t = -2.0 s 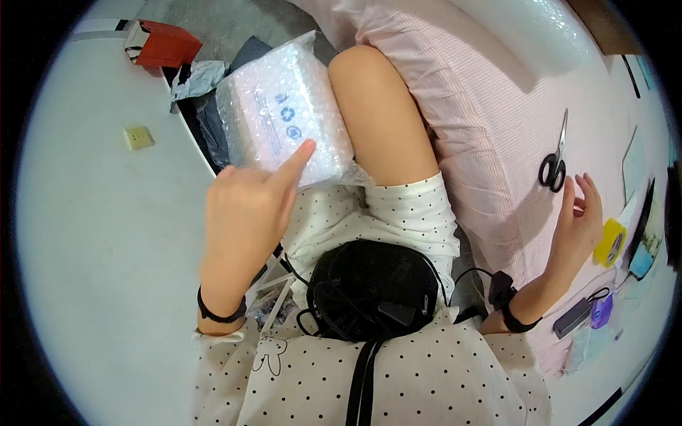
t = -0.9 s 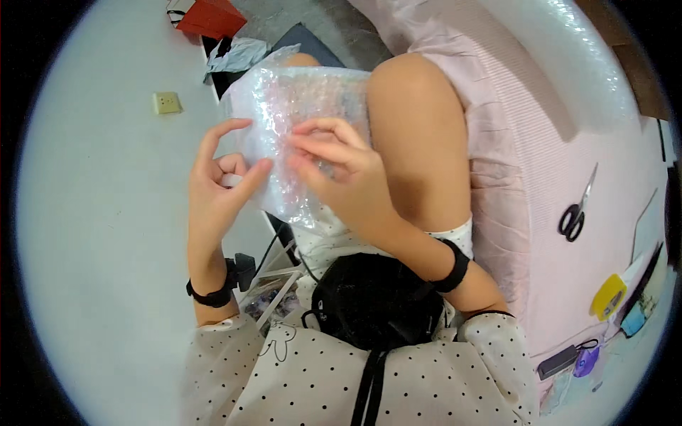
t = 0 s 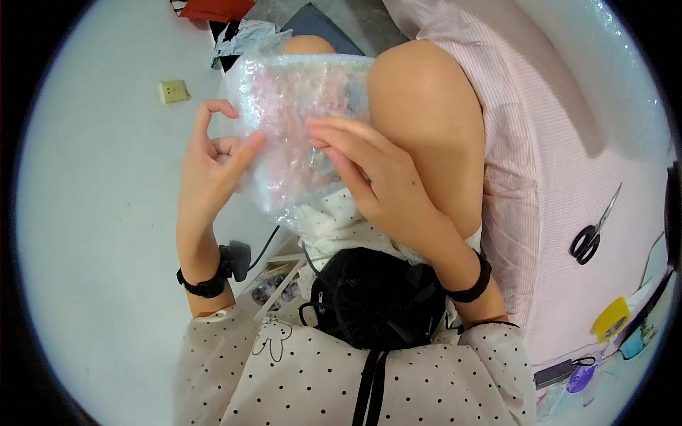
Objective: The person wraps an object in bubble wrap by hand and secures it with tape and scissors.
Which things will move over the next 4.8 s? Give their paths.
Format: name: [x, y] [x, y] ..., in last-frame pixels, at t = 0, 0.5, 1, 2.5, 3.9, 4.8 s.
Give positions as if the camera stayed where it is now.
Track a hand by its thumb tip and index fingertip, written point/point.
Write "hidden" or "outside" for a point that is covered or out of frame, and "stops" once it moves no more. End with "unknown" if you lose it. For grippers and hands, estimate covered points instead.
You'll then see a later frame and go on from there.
bubble-wrapped box: [303, 128] [289, 119] [355, 145] [353, 146] [341, 141] [327, 126]
small clear tape roll: [223, 159] [260, 144] [292, 133] hidden [295, 136] [287, 151]
left hand: [258, 134]/[234, 119] [222, 141]/[243, 158] [288, 103]/[307, 104] [347, 118]/[353, 84] [326, 109]/[317, 75] [279, 111]/[304, 87]
right hand: [336, 167]/[312, 137] [308, 191]/[260, 137] [357, 166]/[365, 92] [415, 104]/[420, 91] [359, 142]/[345, 119] [341, 145]/[338, 129]

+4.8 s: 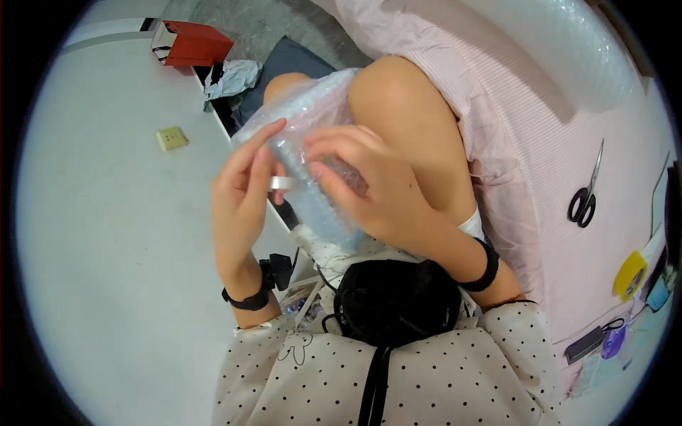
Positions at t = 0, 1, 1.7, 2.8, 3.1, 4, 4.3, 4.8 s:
small clear tape roll: [280, 183] [288, 223] [284, 237] [272, 232] [274, 231] [276, 232] [276, 231] [283, 229]
left hand: [267, 151]/[283, 126] [310, 237]/[282, 207] [312, 252]/[279, 231] [310, 251]/[263, 252] [307, 249]/[273, 254] [304, 247]/[276, 259] [306, 245]/[278, 258] [311, 243]/[288, 254]
right hand: [321, 170]/[316, 157] [319, 235]/[320, 222] [327, 241]/[314, 234] [310, 252]/[299, 238] [315, 248]/[304, 239] [314, 249]/[306, 235] [316, 246]/[309, 235] [323, 236]/[314, 230]

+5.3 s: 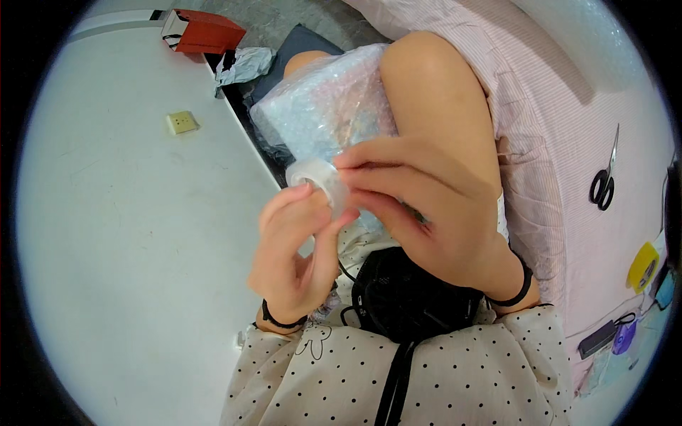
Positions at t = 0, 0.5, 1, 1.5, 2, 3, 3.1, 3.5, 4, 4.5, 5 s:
bubble-wrapped box: [328, 112] [328, 112] [328, 112] [351, 138] [363, 131] [354, 129] [353, 129] [360, 127] [341, 127] [328, 133] [335, 134]
small clear tape roll: [317, 189] [304, 184] [292, 184] [241, 142] hidden hidden hidden hidden [269, 43] [248, 74] [279, 73]
left hand: [340, 207]/[319, 207] [324, 210]/[302, 192] [310, 194]/[283, 177] [277, 134]/[297, 118] [295, 110]/[313, 98] [303, 90]/[298, 85] [302, 88]/[297, 84] [313, 86]/[331, 63] [272, 77]/[270, 51] [275, 83]/[262, 72] [298, 86]/[283, 69]
right hand: [367, 199]/[355, 178] [360, 214]/[352, 197] [356, 176]/[360, 170] [370, 141]/[370, 141] [378, 128]/[375, 130] [356, 124]/[359, 130] [353, 124]/[357, 130] [350, 138]/[347, 119] [346, 147]/[326, 113] [355, 138]/[325, 102] [467, 128]/[460, 84]

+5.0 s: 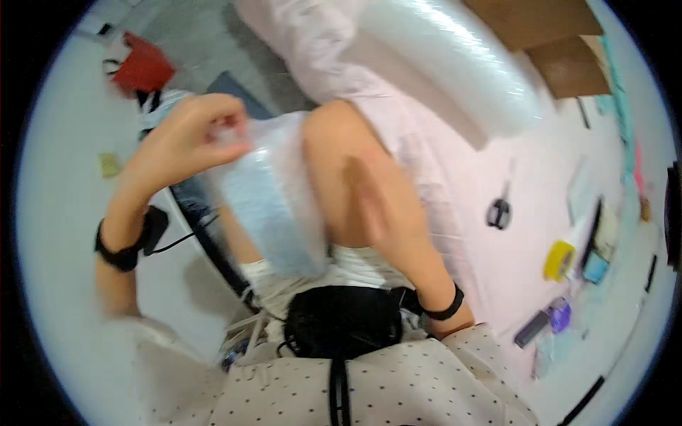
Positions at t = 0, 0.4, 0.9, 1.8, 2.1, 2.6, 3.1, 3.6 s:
small clear tape roll: [226, 134] [228, 127] [223, 123] [223, 127] [224, 125] [224, 124] [153, 140] [211, 195]
black-handled scissors: [503, 202] [504, 209] [386, 135] [329, 71] [311, 85] [306, 95] [312, 45] [476, 213]
left hand: [242, 150]/[230, 131] [239, 146]/[223, 128] [241, 140]/[223, 129] [241, 133]/[225, 128] [242, 131]/[224, 123] [242, 133]/[225, 125] [174, 141]/[172, 113] [220, 205]/[253, 149]
right hand: [380, 190]/[378, 155] [499, 226]/[507, 222] [414, 166]/[411, 127] [361, 79]/[350, 58] [338, 90]/[335, 76] [339, 94]/[325, 81] [319, 67]/[330, 38] [481, 230]/[494, 221]

